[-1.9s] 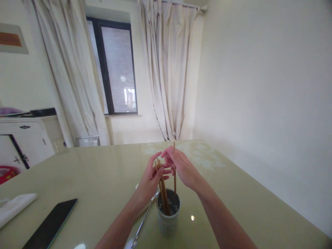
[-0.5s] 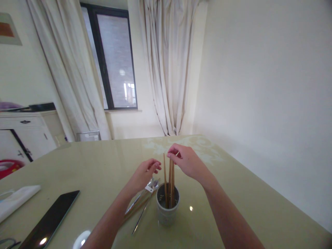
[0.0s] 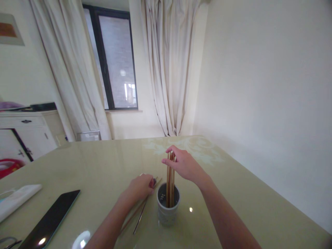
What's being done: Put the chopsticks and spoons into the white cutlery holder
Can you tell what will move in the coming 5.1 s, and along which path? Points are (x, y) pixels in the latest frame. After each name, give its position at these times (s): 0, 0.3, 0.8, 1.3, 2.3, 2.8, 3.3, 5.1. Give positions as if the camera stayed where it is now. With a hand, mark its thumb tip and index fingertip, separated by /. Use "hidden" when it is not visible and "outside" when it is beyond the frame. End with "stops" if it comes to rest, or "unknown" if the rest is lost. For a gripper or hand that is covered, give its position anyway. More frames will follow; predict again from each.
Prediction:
long thin metal spoon: (143, 211) (137, 205) (139, 205) (142, 209) (149, 205) (149, 200) (150, 200) (124, 188)
left hand: (151, 190)/(151, 188) (145, 186)/(149, 186) (146, 184)/(147, 184) (148, 186)/(149, 186) (152, 181)/(152, 183) (150, 184)/(148, 185) (151, 187)/(148, 191) (132, 177)/(131, 180)
right hand: (163, 160)/(166, 155) (163, 160)/(166, 155) (163, 161)/(166, 155) (164, 159)/(167, 153) (167, 155)/(170, 148) stops

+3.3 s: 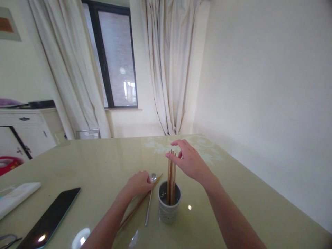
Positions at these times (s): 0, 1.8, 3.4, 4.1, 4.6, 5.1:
long thin metal spoon: (150, 198) (125, 186) stops
wooden chopstick: (140, 202) (140, 202) (145, 200) (144, 200) (174, 165) (168, 173)
left hand: (152, 186)/(148, 189) (132, 175)/(131, 178) (157, 182)/(155, 183) (167, 159)/(162, 162) (157, 162)/(155, 167) (156, 185)/(153, 188)

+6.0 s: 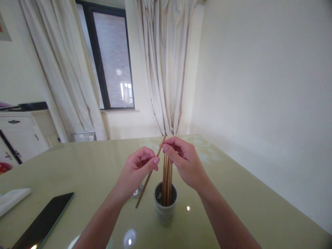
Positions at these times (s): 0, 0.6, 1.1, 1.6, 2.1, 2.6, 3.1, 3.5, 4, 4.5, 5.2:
white ceramic spoon: (136, 193) (136, 193) (138, 184) (141, 179) (153, 157) (165, 169) (163, 187) (164, 195) stops
long thin metal spoon: hidden hidden hidden hidden hidden hidden (133, 174) (135, 166) (150, 180) (179, 170) (174, 182)
wooden chopstick: (151, 171) (174, 169) (172, 176) hidden hidden hidden hidden hidden hidden hidden hidden
bunch of wooden chopsticks: (167, 178) (167, 178) (167, 178) (167, 178) (167, 178) (167, 178) (167, 178) (167, 178) (167, 178) (167, 178) (160, 172)
left hand: (161, 157)/(154, 161) (141, 171)/(142, 172) (139, 180)/(140, 177) (139, 180)/(142, 170) (155, 158)/(151, 148) (161, 159)/(160, 155) (131, 178)/(132, 177) (133, 169)/(135, 171) (163, 162)/(163, 161) (163, 175)/(164, 176) (157, 189)/(157, 193)
right hand: (163, 145)/(160, 148) (178, 145)/(178, 150) (175, 159)/(177, 166) (177, 161)/(178, 167) (167, 151)/(172, 157) (167, 158)/(167, 160) (165, 176)/(167, 180) (163, 182)/(171, 191) (159, 153)/(159, 154) (180, 151)/(179, 160) (174, 165)/(179, 177)

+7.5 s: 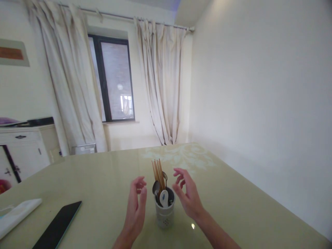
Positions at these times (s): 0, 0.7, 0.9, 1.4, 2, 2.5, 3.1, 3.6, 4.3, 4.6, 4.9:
white cutlery holder: (165, 210) (170, 198) (182, 187) (195, 179) (196, 182) (196, 182) (196, 182) (196, 182) (172, 188) (149, 191) (143, 193)
white ceramic spoon: (164, 198) (169, 189) (180, 179) (194, 171) (195, 172) (195, 172) (195, 172) (195, 172) (171, 177) (148, 183) (139, 189)
long thin metal spoon: (165, 179) (171, 174) (184, 167) (199, 163) (201, 163) (201, 163) (201, 163) (201, 163) (174, 166) (153, 170) (147, 172)
wide metal spoon: (157, 190) (163, 180) (175, 170) (190, 163) (192, 164) (192, 164) (192, 164) (192, 164) (166, 170) (144, 175) (137, 179)
bunch of wooden chopsticks: (158, 175) (166, 169) (179, 161) (196, 156) (197, 157) (197, 157) (197, 157) (197, 157) (170, 160) (148, 165) (142, 170)
left hand: (144, 183)/(144, 177) (157, 194)/(156, 191) (155, 195)/(154, 200) (148, 193)/(149, 200) (156, 210)/(159, 207) (159, 212)/(163, 211) (158, 207)/(163, 205) (158, 202)/(160, 204) (161, 204)/(156, 187) (152, 199)/(144, 181) (148, 200)/(143, 187)
right hand: (173, 181)/(173, 171) (167, 203)/(171, 181) (178, 188)/(183, 175) (192, 175)/(203, 166) (140, 217)/(140, 207) (148, 215)/(147, 208) (157, 200)/(155, 191) (194, 171)/(210, 167) (166, 183)/(175, 173) (144, 194)/(154, 179) (145, 193)/(151, 179)

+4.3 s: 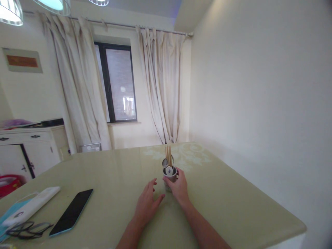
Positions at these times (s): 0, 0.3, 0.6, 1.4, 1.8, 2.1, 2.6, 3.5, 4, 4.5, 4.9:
white cutlery holder: (170, 180) (150, 182) (145, 184) (159, 196) stops
white ceramic spoon: (169, 171) (149, 175) (142, 179) (155, 173) stops
long thin metal spoon: (172, 160) (153, 164) (148, 165) (162, 165) stops
wide metal spoon: (165, 164) (145, 168) (140, 171) (154, 168) stops
bunch of wooden chopsticks: hidden hidden hidden (154, 170) (156, 172) (156, 172) (155, 167) (135, 161) (140, 191) stops
bunch of wooden chopsticks: (169, 156) (149, 160) (144, 165) (159, 177) (160, 176) (161, 176) (162, 177) (162, 179) (163, 175) (165, 158) (153, 156)
left hand: (161, 194)/(156, 180) (153, 189)/(146, 174) (149, 190)/(145, 179) (149, 183)/(149, 168) (159, 165)/(158, 168) (158, 168)/(159, 171) (158, 163)/(161, 165) (130, 147)/(129, 146) (149, 173)/(145, 176) (151, 156)/(152, 158) (155, 155)/(154, 164)
right hand: (165, 176)/(173, 168) (145, 185)/(154, 172) (146, 183)/(152, 172) (155, 161)/(161, 165) (157, 162)/(161, 166) (157, 164)/(161, 166) (159, 163)/(160, 165) (160, 161)/(161, 165) (164, 154)/(165, 161) (176, 137)/(176, 142) (164, 145)/(164, 145)

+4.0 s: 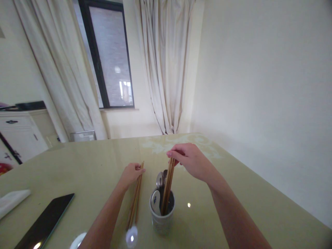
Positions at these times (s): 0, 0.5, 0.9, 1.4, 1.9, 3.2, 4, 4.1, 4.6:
long thin metal spoon: (165, 176) (165, 176) (165, 176) (165, 176) (165, 176) (165, 176) (171, 187) (170, 183) (170, 166)
wide metal spoon: (160, 182) (160, 182) (160, 182) (160, 182) (164, 183) (166, 156) (130, 171) (132, 172) (130, 186)
bunch of wooden chopsticks: (168, 184) (174, 164) (153, 155) (126, 189) (126, 192) (132, 197) stops
left hand: (148, 170)/(143, 173) (151, 152)/(152, 153) (156, 153)/(155, 164) (130, 181)/(130, 179) (149, 181)/(139, 171) (147, 153)/(148, 152) (126, 171)/(129, 171) (127, 172)/(129, 173) (132, 168)/(130, 171)
right hand: (168, 153)/(170, 161) (191, 131)/(187, 137) (170, 141)/(169, 141) (161, 174)/(164, 169) (163, 184)/(167, 177) (174, 140)/(177, 144) (171, 177)/(168, 176) (171, 171)/(169, 169) (177, 141)/(178, 143)

